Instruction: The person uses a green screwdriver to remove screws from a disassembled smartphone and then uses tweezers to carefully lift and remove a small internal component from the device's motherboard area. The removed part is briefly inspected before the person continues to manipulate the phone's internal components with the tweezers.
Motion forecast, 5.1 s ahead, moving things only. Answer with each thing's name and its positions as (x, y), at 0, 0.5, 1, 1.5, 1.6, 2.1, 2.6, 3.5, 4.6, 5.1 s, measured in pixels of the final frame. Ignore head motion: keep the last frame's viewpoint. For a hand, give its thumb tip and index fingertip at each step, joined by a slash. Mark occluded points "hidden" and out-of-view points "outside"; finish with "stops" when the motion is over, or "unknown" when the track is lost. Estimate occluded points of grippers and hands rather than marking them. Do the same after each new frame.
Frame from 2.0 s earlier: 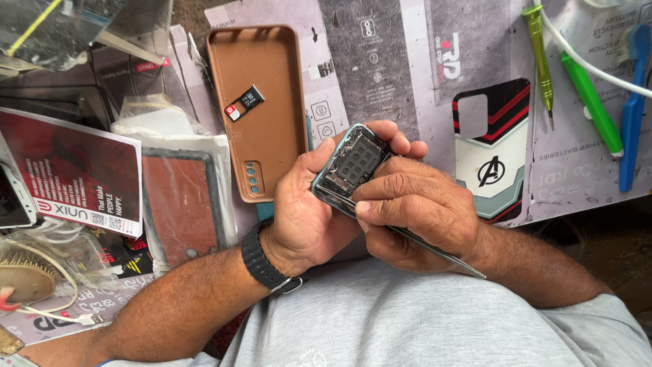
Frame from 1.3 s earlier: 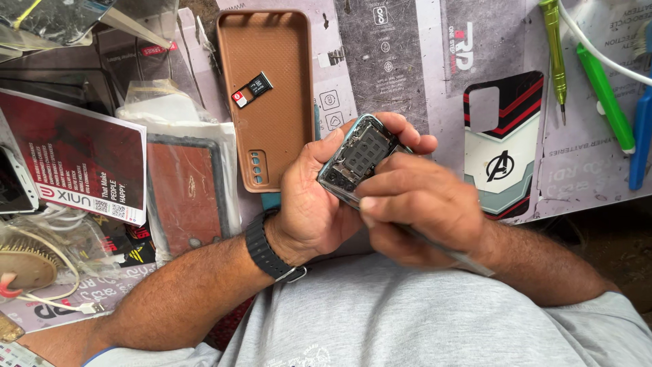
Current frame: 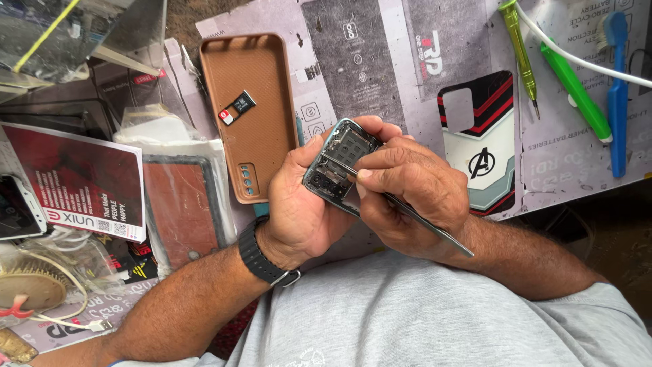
metal tweezers: (398, 204) (406, 207) (391, 221) (400, 209) (401, 209) (395, 218) (387, 231) (387, 229) (399, 216) (398, 214)
left hand: (319, 132)/(377, 126) (318, 136)/(377, 127) (320, 135)/(381, 140) (317, 137)/(378, 131) (318, 138)/(378, 132) (318, 136)/(382, 141) (320, 138)/(383, 147) (322, 139)/(387, 140) (319, 138)/(381, 134) (321, 132)/(383, 132)
right hand: (360, 179)/(367, 180) (364, 180)/(372, 178) (350, 200)/(360, 198) (362, 185)/(371, 186) (363, 184)/(374, 185) (355, 196)/(364, 196) (355, 204)/(361, 201) (353, 206)/(361, 205) (365, 188)/(368, 189) (360, 188)/(367, 191)

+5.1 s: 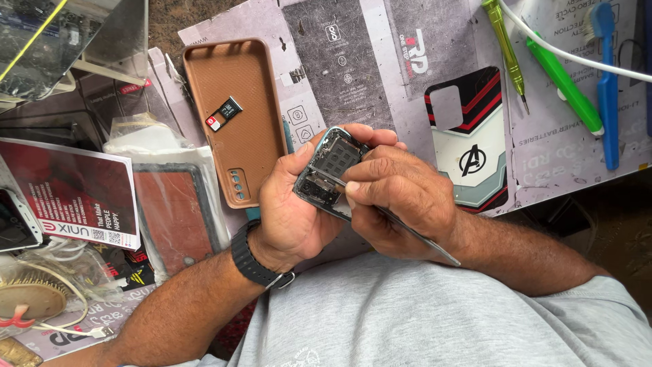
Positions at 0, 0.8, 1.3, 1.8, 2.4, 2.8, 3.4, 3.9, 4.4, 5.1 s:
disassembled smartphone: (343, 179) (344, 177) (345, 179) (343, 183) (349, 182) (346, 181) (348, 180) (350, 179) (351, 181) (358, 185)
metal tweezers: (387, 214) (386, 212) (393, 214) (380, 220) (396, 210) (381, 221) (385, 221) (387, 214) (380, 226) (384, 189)
right hand: (349, 190)/(355, 193) (348, 191)/(356, 191) (354, 188)/(361, 189) (342, 201)/(354, 202) (357, 187)/(364, 188) (345, 204)/(357, 205) (346, 203)/(358, 204) (351, 191)/(363, 195) (363, 258)/(351, 211) (399, 210)/(388, 198)

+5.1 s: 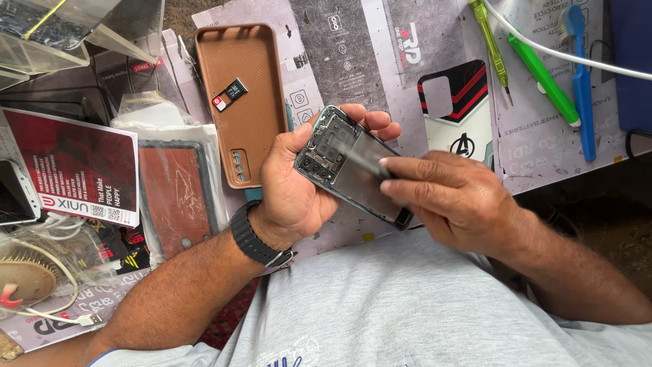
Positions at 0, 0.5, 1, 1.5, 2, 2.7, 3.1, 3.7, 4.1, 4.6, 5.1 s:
metal tweezers: (382, 171) (372, 167) (362, 163) (368, 158) (371, 158) (372, 154) (361, 172) (363, 160) (370, 159) (377, 150) (377, 147)
right hand: (396, 193)/(386, 178) (376, 177)/(367, 146) (363, 172)/(360, 156) (367, 161)/(367, 152) (370, 161)/(369, 151) (370, 160)/(371, 154) (365, 179)/(361, 165) (368, 171)/(365, 160) (370, 169)/(368, 157) (370, 162)/(370, 152) (369, 167)/(367, 152)

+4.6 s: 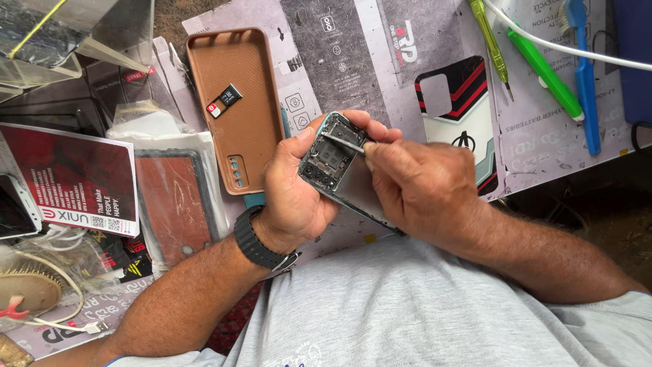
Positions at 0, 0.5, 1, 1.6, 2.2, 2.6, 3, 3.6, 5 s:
disassembled smartphone: (357, 173) (355, 171) (354, 167) (353, 169) (353, 168) (354, 170) (354, 177) (356, 187) (364, 175)
metal tweezers: (370, 153) (370, 150) (354, 173) (367, 141) (369, 141) (373, 138) (366, 153) (368, 139) (374, 144)
left hand: (305, 126)/(361, 117) (305, 126)/(360, 118) (300, 124)/(357, 119) (303, 124)/(359, 119) (303, 122)/(361, 120) (301, 123)/(363, 117) (266, 117)/(365, 118) (266, 124)/(357, 131) (288, 124)/(368, 122)
right hand: (363, 166)/(362, 155) (363, 170)/(359, 156) (366, 173)/(362, 157) (360, 167)/(357, 156) (361, 164)/(357, 152) (375, 158)/(378, 153) (344, 168)/(357, 134) (326, 153)/(333, 121) (382, 152)/(382, 140)

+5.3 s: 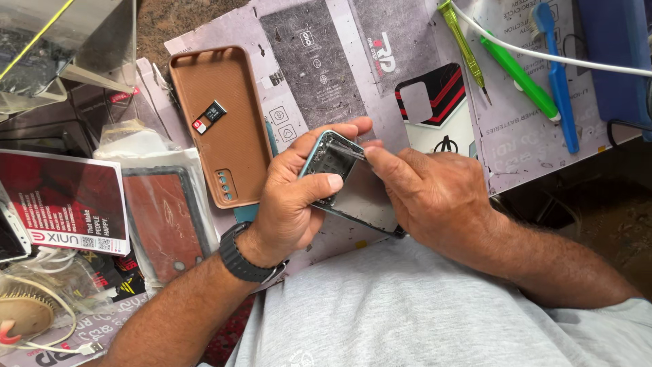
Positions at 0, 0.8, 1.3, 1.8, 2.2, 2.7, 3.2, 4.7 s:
disassembled smartphone: (354, 183) (355, 176) (354, 173) (359, 174) (355, 175) (350, 172) (352, 171) (352, 166)
metal tweezers: (370, 159) (365, 157) (353, 152) (370, 147) (352, 149) (349, 147) (351, 147) (351, 139)
left hand: (336, 181)/(352, 131) (341, 182)/(346, 127) (340, 179)/(340, 125) (343, 179)/(342, 125) (345, 172)/(342, 124) (345, 168)/(342, 125) (344, 163)/(342, 122) (345, 162)/(341, 120)
right hand: (381, 170)/(370, 147) (373, 171)/(367, 146) (368, 174)/(355, 146) (382, 164)/(366, 140) (351, 155)/(356, 141) (342, 153)/(357, 150) (342, 146)/(361, 152) (344, 141)/(365, 153)

